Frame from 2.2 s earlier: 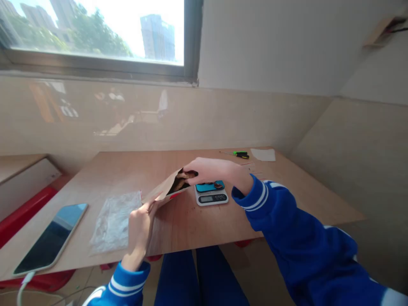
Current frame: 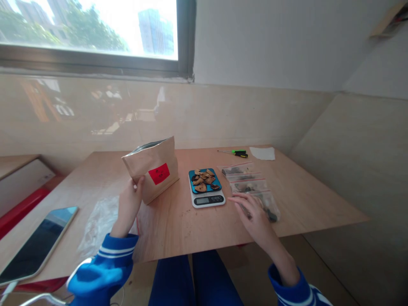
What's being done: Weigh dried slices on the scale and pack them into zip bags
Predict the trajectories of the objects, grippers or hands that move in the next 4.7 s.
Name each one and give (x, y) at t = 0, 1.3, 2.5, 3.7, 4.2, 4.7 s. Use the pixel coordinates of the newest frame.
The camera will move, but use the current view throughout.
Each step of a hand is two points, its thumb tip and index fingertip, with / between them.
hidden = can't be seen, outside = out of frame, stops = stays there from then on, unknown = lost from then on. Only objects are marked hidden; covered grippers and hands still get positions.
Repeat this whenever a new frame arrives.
clear zip bag with red seal: hidden (126, 218) (183, 223) (176, 204) (179, 203) (182, 203)
left hand: (143, 178)/(142, 182) (134, 223)/(133, 216) (179, 233)/(179, 214) (166, 199)/(162, 198) (170, 197)/(164, 197) (172, 197)/(167, 197)
right hand: (237, 203)/(228, 200) (238, 228)/(228, 218) (183, 226)/(181, 229) (198, 189)/(193, 175) (199, 194)/(195, 184) (205, 183)/(201, 179)

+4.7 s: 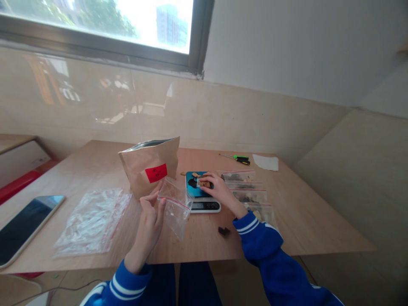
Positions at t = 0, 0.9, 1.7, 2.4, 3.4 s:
bunch of dried slices: (203, 182) (167, 207) (168, 203) (168, 203) (173, 204)
left hand: (163, 199)/(158, 198) (158, 194)/(154, 196) (160, 190)/(155, 192) stops
right hand: (201, 187)/(198, 182) (190, 185)/(184, 172) (179, 173)/(173, 166) (180, 169)/(183, 166) (206, 181)/(202, 178)

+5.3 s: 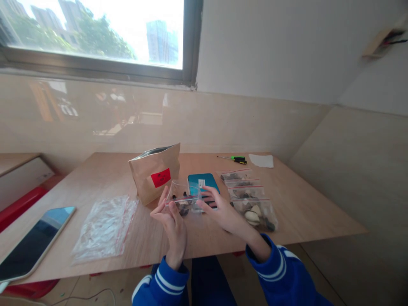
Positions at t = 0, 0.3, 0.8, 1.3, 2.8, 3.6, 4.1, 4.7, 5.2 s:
clear zip bag with red seal: (187, 202) (195, 202) (202, 217) (204, 227) (202, 229) stops
bunch of dried slices: (184, 207) (195, 209) (193, 223) (195, 230) (194, 233) (194, 236) (197, 235) (194, 235) (198, 237)
left hand: (173, 201)/(170, 198) (177, 205)/(170, 200) (183, 208)/(182, 212) (177, 215)/(180, 218) (181, 225)/(176, 225) (177, 226)/(174, 228) (181, 226)/(180, 220) (183, 226)/(181, 229) (187, 226)/(188, 226)
right hand: (198, 199)/(199, 186) (211, 200)/(208, 191) (218, 208)/(218, 212) (238, 210)/(227, 210) (227, 218)/(225, 219) (232, 221)/(228, 222) (229, 222)/(224, 218) (223, 219)/(217, 219) (226, 222)/(220, 218)

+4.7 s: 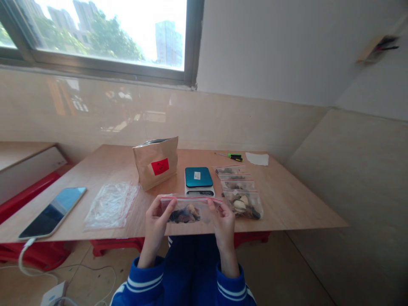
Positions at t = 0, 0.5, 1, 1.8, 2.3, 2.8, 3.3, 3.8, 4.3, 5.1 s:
clear zip bag with red seal: (191, 211) (193, 211) (193, 212) (193, 214) (192, 215) (191, 214) (181, 212) (202, 226) (247, 210) (246, 188)
bunch of dried slices: (186, 214) (189, 216) (188, 215) (190, 217) (189, 219) (191, 218) (178, 216) (201, 229) (238, 191) (238, 191)
zip bag of pale round slices: (244, 205) (244, 205) (244, 205) (244, 205) (244, 205) (244, 205) (244, 205) (244, 205) (244, 205) (236, 177)
zip bag of dried slices: (238, 184) (238, 184) (238, 184) (238, 184) (238, 184) (238, 184) (238, 184) (238, 184) (238, 184) (232, 171)
zip bag of dried slices: (230, 171) (230, 171) (230, 171) (230, 171) (230, 171) (230, 171) (230, 171) (230, 171) (230, 171) (227, 160)
left hand: (175, 201)/(173, 204) (178, 201)/(179, 202) (181, 203)/(181, 203) (186, 208)/(187, 209) (184, 205)/(183, 208) (190, 207)/(190, 208) (176, 206)/(175, 206) (191, 212)/(196, 216) (174, 198)/(182, 204) (170, 198)/(177, 204)
right hand: (209, 199)/(205, 200) (210, 200)/(207, 199) (205, 201)/(203, 200) (202, 204)/(202, 203) (200, 204)/(198, 203) (195, 204)/(195, 203) (179, 202)/(178, 203) (225, 201)/(216, 212) (265, 189)/(277, 189) (231, 183)/(234, 176)

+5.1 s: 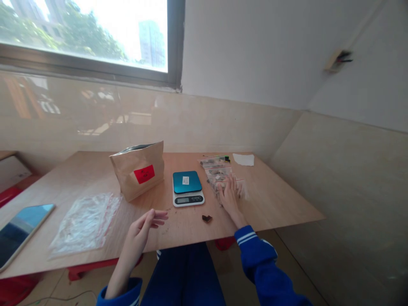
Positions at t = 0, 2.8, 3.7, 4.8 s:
brown paper pouch with red label: (139, 170) (148, 188) (142, 181) (140, 191)
left hand: (155, 210)/(164, 215) (143, 184)/(144, 184) (130, 173)/(132, 176) (138, 196)/(144, 193)
right hand: (220, 186)/(223, 179) (147, 195)/(144, 195) (189, 177)/(186, 174) (145, 197)/(142, 201)

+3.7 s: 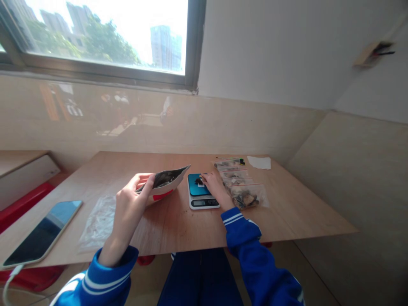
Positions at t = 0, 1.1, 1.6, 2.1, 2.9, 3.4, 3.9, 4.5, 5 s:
brown paper pouch with red label: (163, 184) (161, 194) (164, 199) (160, 195) (165, 188) (164, 188) (165, 189) (161, 189) (160, 197)
few dried slices: hidden hidden hidden hidden (198, 183) (209, 173) (210, 174) stops
left hand: (155, 177)/(155, 179) (161, 199)/(165, 196) (167, 216)/(169, 204) (157, 200)/(160, 194) (150, 183)/(154, 182) (150, 184)/(153, 182) (150, 185)/(154, 183) (162, 198)/(163, 192) (166, 215)/(166, 205)
right hand: (205, 180)/(201, 176) (166, 200)/(162, 203) unknown

